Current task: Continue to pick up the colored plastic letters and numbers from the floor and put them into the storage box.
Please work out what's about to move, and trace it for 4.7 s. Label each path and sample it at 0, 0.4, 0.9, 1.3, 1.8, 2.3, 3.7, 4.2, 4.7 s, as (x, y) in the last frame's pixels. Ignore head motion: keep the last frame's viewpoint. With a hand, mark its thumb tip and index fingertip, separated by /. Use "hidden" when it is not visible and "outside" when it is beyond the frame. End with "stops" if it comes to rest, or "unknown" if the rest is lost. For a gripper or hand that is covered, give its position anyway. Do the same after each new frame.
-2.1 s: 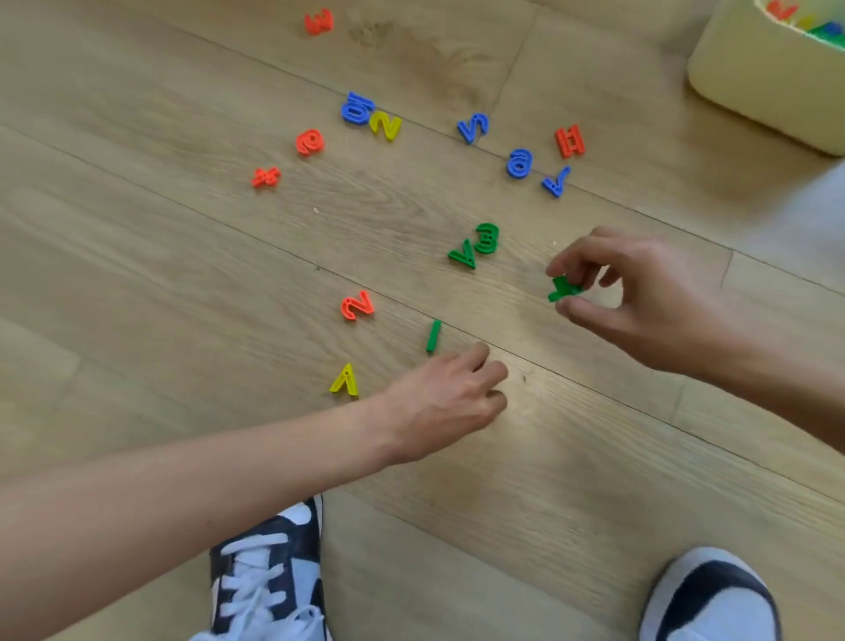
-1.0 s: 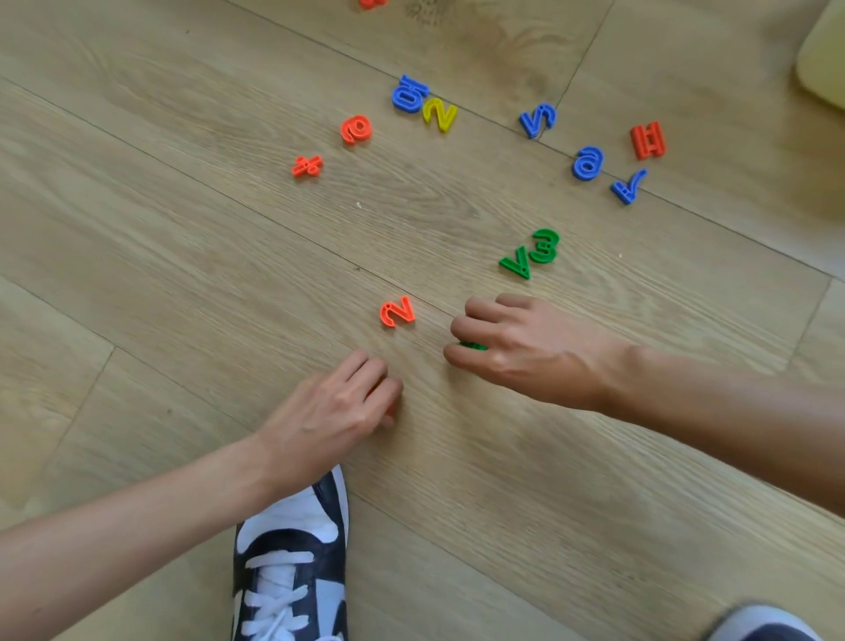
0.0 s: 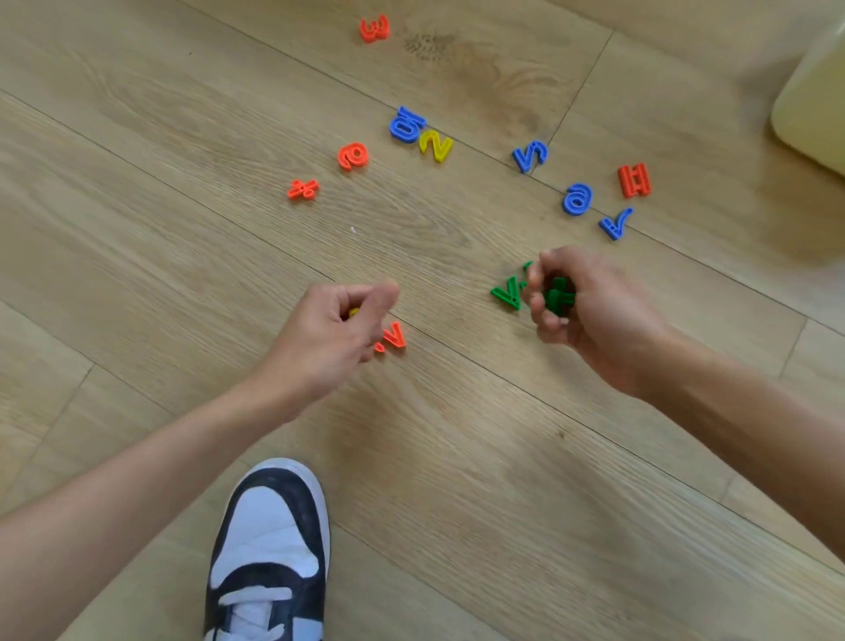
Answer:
yellow plastic V shape: (354, 313) (355, 319) (355, 325) (299, 221) (297, 208) (296, 196) hidden outside hidden
orange plastic number 2: (391, 338) (395, 341) (369, 302) (304, 205) (304, 194) (304, 183) (423, 162) outside hidden
green plastic number 3: (529, 270) (529, 270) (544, 253) (535, 237) hidden hidden hidden hidden hidden
green plastic V shape: (508, 293) (508, 293) (508, 293) (508, 293) (509, 279) (539, 254) (642, 187) outside hidden
orange plastic division sign: (302, 190) (302, 190) (302, 190) (306, 187) (310, 183) (316, 162) (444, 134) hidden hidden
orange plastic number 9: (353, 156) (353, 156) (353, 156) (353, 156) (353, 156) (353, 156) (467, 115) outside hidden
yellow plastic number 2: (436, 145) (436, 145) (436, 145) (436, 145) (436, 145) (436, 145) (641, 113) outside hidden
left hand: (397, 275)/(365, 329) (416, 357)/(384, 326) (367, 282)/(384, 304) (298, 157)/(311, 195) (328, 183)/(299, 163) (303, 144)/(324, 155) (464, 91)/(478, 119) outside outside
right hand: (540, 253)/(533, 286) (485, 295)/(535, 254) (512, 238)/(511, 258) (519, 206)/(509, 218) (471, 259)/(506, 260) (506, 205)/(506, 224) (653, 97)/(624, 117) outside outside

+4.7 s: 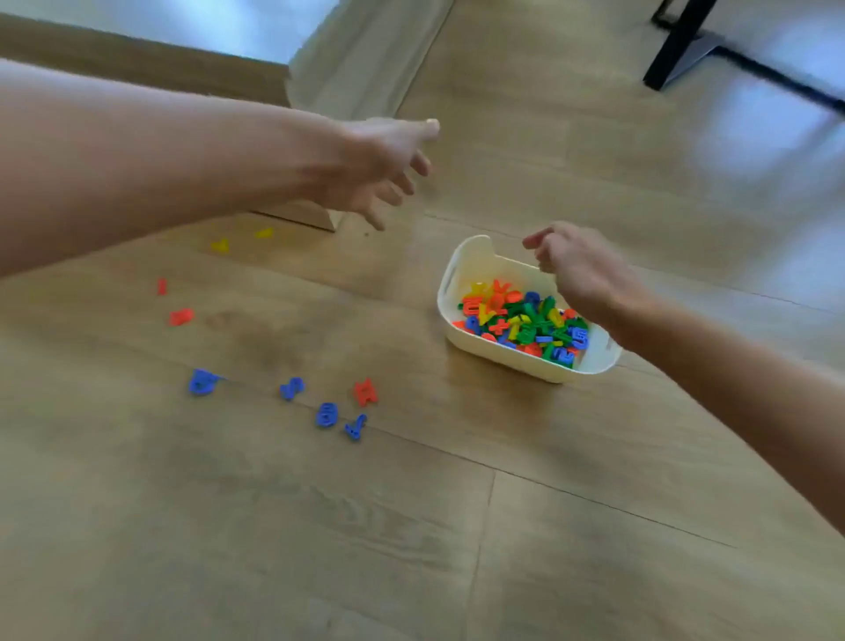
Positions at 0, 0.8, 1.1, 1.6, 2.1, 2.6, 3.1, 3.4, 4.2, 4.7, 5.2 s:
blue plastic number 10: (203, 382) (203, 382) (203, 382) (203, 382) (203, 382) (203, 382) (203, 382) (203, 382) (195, 384) (285, 389) (367, 431)
orange plastic number 3: (181, 316) (181, 316) (181, 316) (181, 316) (181, 316) (181, 316) (181, 316) (181, 316) (193, 336) (203, 351) (226, 365)
orange plastic bar: (162, 286) (162, 286) (162, 286) (162, 286) (161, 287) (156, 297) (111, 278) hidden hidden hidden hidden
yellow plastic V shape: (220, 244) (220, 244) (220, 244) (220, 244) (220, 245) (221, 242) (221, 309) (207, 365) (203, 387) (284, 399) (314, 412)
yellow plastic bar: (264, 233) (264, 233) (264, 233) (236, 223) hidden hidden hidden hidden hidden hidden hidden
small orange plastic symbol: (163, 215) (163, 215) (148, 216) (116, 219) (116, 240) (115, 264) (114, 289) hidden hidden (193, 365) hidden
left hand: (436, 130)/(432, 183) (176, 236)/(197, 217) (167, 219)/(182, 205) (123, 208)/(124, 202) (166, 286)/(165, 279) (158, 297)/(150, 295) (115, 266)/(121, 276) (164, 289)/(169, 300) (184, 323)/(185, 302) (208, 337)/(211, 348) (312, 377)/(297, 365)
right hand: (538, 238)/(515, 251) (207, 247)/(213, 239) (265, 232)/(253, 223) (241, 215)/(229, 215) (209, 243)/(226, 232) (219, 237)/(213, 247) (215, 297)/(191, 304) (161, 357)/(199, 353) (183, 377)/(199, 371) (270, 372)/(273, 382) (339, 412)/(364, 418)

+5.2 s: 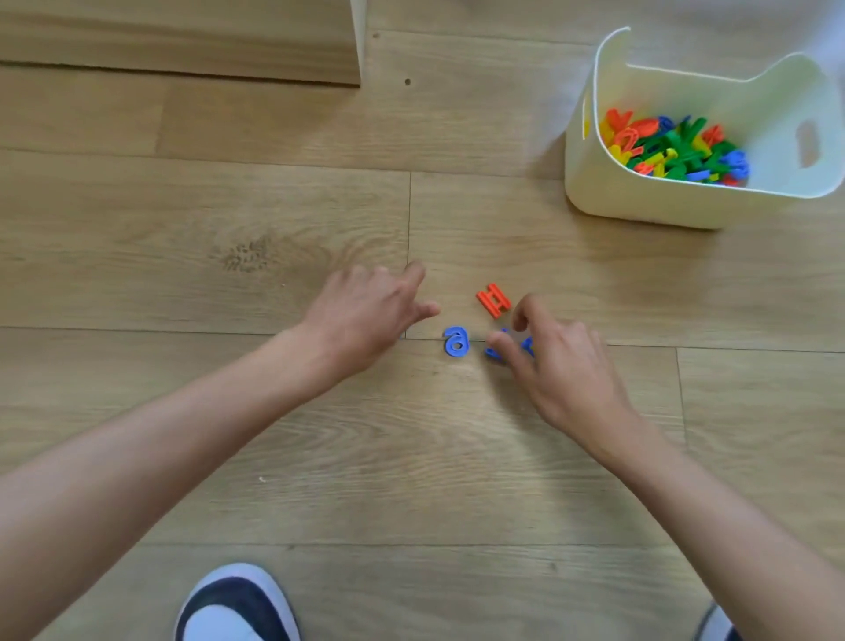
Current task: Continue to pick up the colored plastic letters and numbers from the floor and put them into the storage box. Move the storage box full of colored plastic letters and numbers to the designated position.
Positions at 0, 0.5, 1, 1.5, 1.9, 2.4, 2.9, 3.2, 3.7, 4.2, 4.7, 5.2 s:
blue plastic number 2: (397, 319) (400, 318) (414, 315) (473, 279) (526, 248) (598, 204) (637, 179) (657, 166) (686, 147) (686, 147) (686, 147) hidden
blue plastic number 6: (456, 341) (456, 341) (456, 341) (506, 294) (553, 251) (624, 186) (704, 97) (664, 171) (664, 171) (664, 171) (664, 171) hidden
blue plastic number 1: (496, 348) (508, 343) (538, 332) hidden hidden hidden hidden hidden hidden hidden hidden hidden
orange plastic letter H: (494, 300) (494, 300) (494, 300) (489, 297) (501, 283) (705, 146) (701, 148) (700, 148) (700, 148) (700, 148) (700, 148) hidden
orange plastic number 3: (323, 311) (368, 322) (413, 332) hidden hidden hidden hidden (647, 169) (647, 169) (647, 169) (647, 169) hidden
yellow plastic V shape: (487, 340) (522, 347) (553, 353) hidden hidden hidden hidden hidden hidden hidden hidden hidden
left hand: (441, 296)/(406, 287) (419, 309)/(390, 303) (426, 291)/(440, 309) (471, 325)/(481, 301) (477, 331)/(463, 313) (655, 165)/(626, 184) (719, 73)/(705, 98) (700, 32)/(698, 56) outside/(719, 34) (665, 30)/(635, 65) (658, 6)/(653, 45) unknown
right hand: (493, 332)/(521, 332) (485, 342)/(509, 323) (518, 321)/(531, 308) (483, 298)/(511, 284) (499, 283)/(518, 279) (726, 120)/(736, 147) (752, 85)/(743, 116) (782, 71)/(748, 106) (832, 32)/(804, 65) outside/(827, 108) outside unknown

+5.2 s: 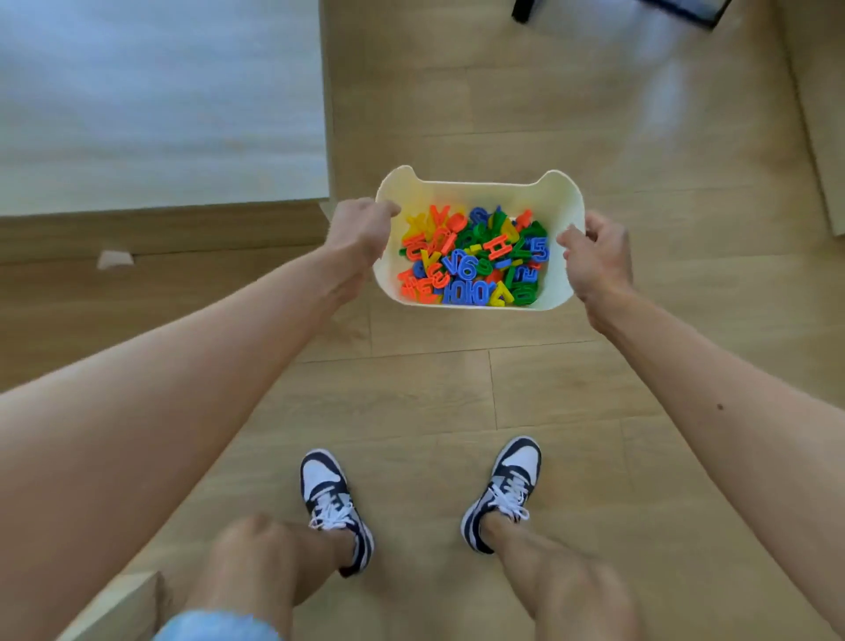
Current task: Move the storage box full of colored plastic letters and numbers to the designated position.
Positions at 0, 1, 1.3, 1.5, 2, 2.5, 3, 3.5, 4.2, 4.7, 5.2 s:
cream plastic storage box: (477, 246) hidden hidden hidden hidden hidden hidden hidden outside outside outside

